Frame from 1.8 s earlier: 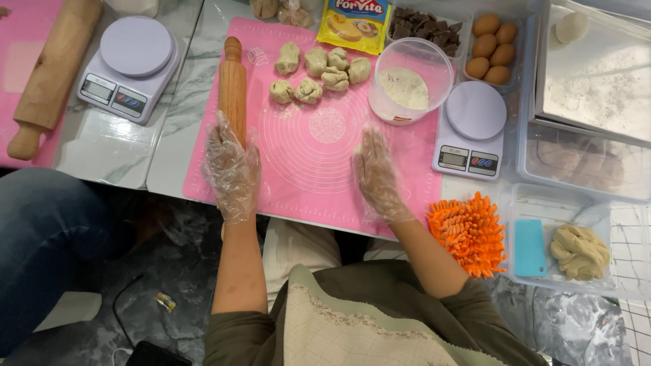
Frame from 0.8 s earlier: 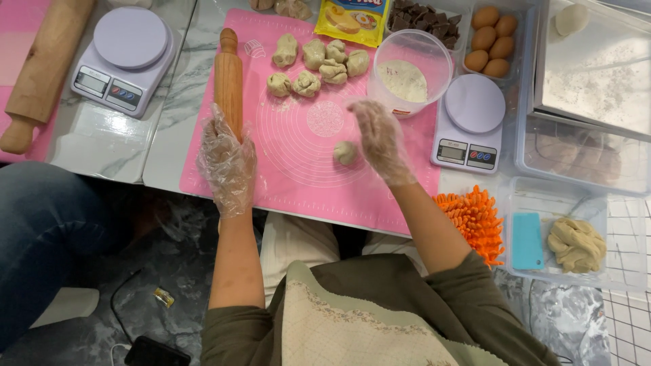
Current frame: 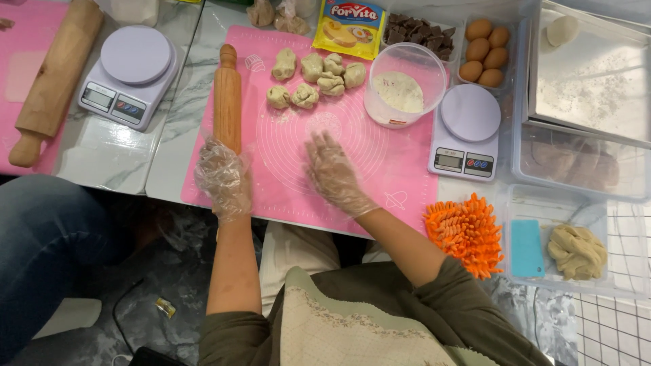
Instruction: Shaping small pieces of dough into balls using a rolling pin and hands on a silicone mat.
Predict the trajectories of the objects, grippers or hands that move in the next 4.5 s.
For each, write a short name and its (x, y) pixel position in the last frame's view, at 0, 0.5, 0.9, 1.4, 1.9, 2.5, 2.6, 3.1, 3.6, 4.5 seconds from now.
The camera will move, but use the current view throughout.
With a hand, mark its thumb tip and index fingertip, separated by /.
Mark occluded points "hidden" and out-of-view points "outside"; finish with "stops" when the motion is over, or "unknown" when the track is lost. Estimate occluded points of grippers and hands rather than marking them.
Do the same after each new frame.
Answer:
wooden rolling pin: (227, 137) (269, 151) (335, 191) (335, 156) (335, 155) (334, 151) (334, 151) (332, 165) (331, 184) (312, 175)
left hand: (234, 147)/(204, 147) (262, 199)/(248, 167) (318, 204)/(330, 179) (307, 140)/(296, 130) (303, 131)/(296, 138) (300, 134)/(296, 121) (303, 138)/(299, 125) (306, 155)/(299, 140) (308, 184)/(297, 162) (292, 186)/(282, 164)
right hand: (299, 165)/(301, 139) (382, 160)/(383, 134) (364, 200)/(366, 175) (363, 176)/(366, 147) (365, 144)/(376, 150) (361, 144)/(372, 142) (357, 145)/(373, 149) (359, 157)/(370, 163) (361, 188)/(367, 169) (342, 194)/(343, 161)

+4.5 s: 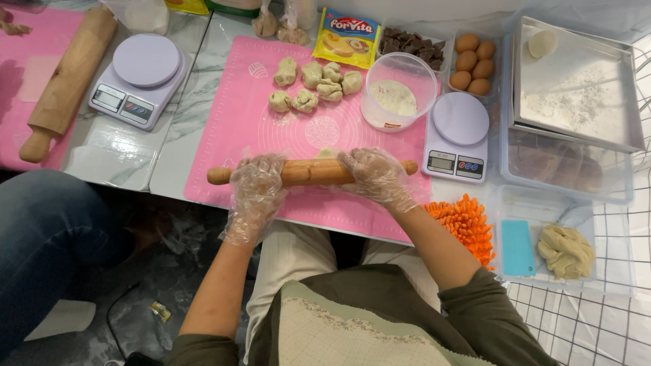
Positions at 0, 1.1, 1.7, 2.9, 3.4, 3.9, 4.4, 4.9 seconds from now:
wooden rolling pin: (313, 172) (332, 173) (329, 164) (325, 178) (328, 174) (332, 147) (331, 147) (328, 163)
left hand: (294, 182)/(285, 160) (303, 130)/(292, 126) (301, 130)/(294, 132) (298, 163)/(278, 137) (299, 155)/(280, 128) (323, 109)/(297, 81) (320, 109)/(294, 77) (301, 137)/(281, 110)
right hand: (342, 191)/(343, 159) (355, 192)/(361, 164) (340, 161)/(358, 167) (344, 177)/(358, 161) (343, 173)/(358, 150) (346, 132)/(356, 132) (349, 130)/(355, 134) (347, 163)/(351, 148)

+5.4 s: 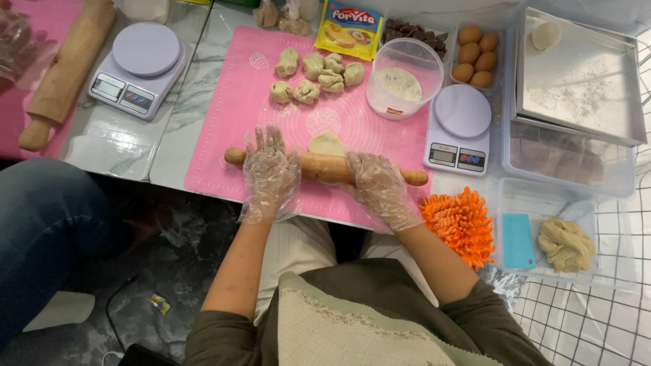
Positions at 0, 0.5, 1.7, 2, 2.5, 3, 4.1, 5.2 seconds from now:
wooden rolling pin: (327, 168) (344, 102) (327, 161) (328, 164) (328, 145) (326, 142) (326, 175) (327, 135)
left hand: (298, 157)/(275, 129) (321, 139)/(315, 123) (293, 135)/(280, 122) (301, 144)/(282, 129) (314, 105)/(289, 90) (298, 98)/(277, 81) (299, 165)/(275, 140) (300, 87)/(273, 63)
right hand: (344, 184)/(350, 153) (363, 157)/(374, 123) (354, 178)/(353, 150) (342, 178)/(352, 154) (342, 136)/(361, 136) (342, 128)/(359, 134) (353, 176)/(360, 165) (348, 110)/(355, 111)

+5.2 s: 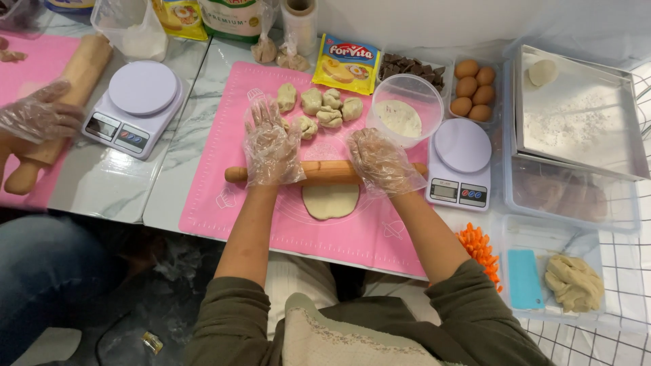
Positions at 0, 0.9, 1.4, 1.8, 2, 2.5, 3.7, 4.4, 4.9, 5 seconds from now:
wooden rolling pin: (328, 172) (325, 194) (327, 214) (326, 219) (327, 204) (328, 172) (324, 219) (330, 174) (327, 190) (326, 198)
left hand: (300, 125)/(272, 101) (295, 173)/(274, 144) (297, 205)/(272, 184) (294, 207)/(273, 189) (295, 183)/(274, 160) (302, 124)/(277, 102) (287, 205)/(263, 188) (305, 126)/(278, 107) (298, 157)/(273, 131) (294, 170)/(269, 144)
right hand: (348, 148)/(355, 149) (344, 189)/(352, 175) (349, 226)/(360, 200) (347, 236)/(360, 208) (345, 212)/(357, 183) (349, 159)/(355, 155) (347, 248)/(354, 220) (350, 167)/(362, 164) (353, 196)/(362, 185) (344, 211)/(359, 189)

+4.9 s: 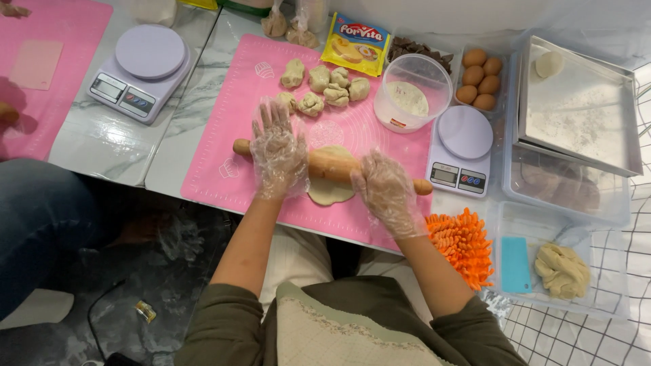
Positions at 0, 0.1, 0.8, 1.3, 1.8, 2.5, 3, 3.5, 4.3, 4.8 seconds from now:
wooden rolling pin: (332, 167) (330, 173) (320, 186) (314, 144) (247, 131) (253, 129) (251, 119) (247, 124) (244, 138) (246, 136)
left hand: (304, 132)/(281, 104) (300, 145)/(276, 116) (302, 180)/(271, 168) (363, 159)/(323, 140) (286, 155)/(267, 145) (266, 125)/(246, 128) (230, 120)/(213, 132) (222, 136)/(236, 123) (254, 171)/(224, 157) (251, 162)/(225, 149)
right hand: (356, 173)/(367, 163) (348, 187)/(364, 166) (354, 219)/(364, 189) (343, 210)/(353, 179) (372, 202)/(377, 189) (458, 55)/(460, 54) (437, 54)/(438, 53) (473, 39)/(468, 39) (331, 175)/(329, 168) (343, 151)/(339, 144)

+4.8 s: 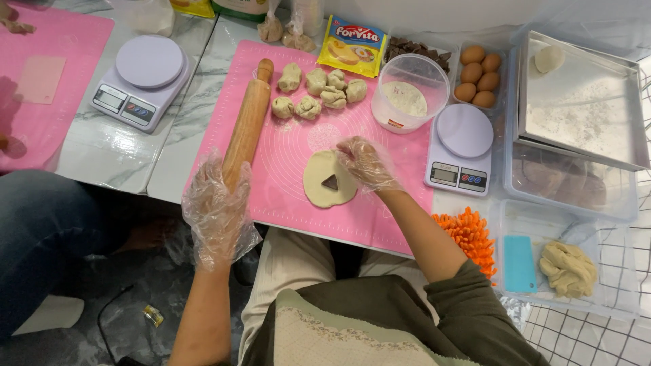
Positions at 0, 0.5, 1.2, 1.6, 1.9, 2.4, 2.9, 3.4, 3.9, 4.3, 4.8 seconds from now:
left hand: (247, 170)/(221, 158) (238, 176)/(213, 166) (304, 181)/(301, 168) (318, 170)/(314, 158) (319, 171)/(317, 162) (321, 165)/(321, 164) (330, 162)/(331, 151) (337, 159)/(335, 156) (312, 163)/(312, 158) (315, 180)/(321, 174) (328, 167)/(329, 166)
right hand: (341, 155)/(337, 148) (328, 190)/(329, 174) (340, 158)/(340, 154) (340, 169)/(337, 160) (344, 170)/(341, 160) (345, 160)/(344, 152) (335, 163)/(334, 156) (346, 177)/(345, 170) (331, 172)/(334, 164) (332, 170)/(326, 157) (334, 169)/(330, 156)

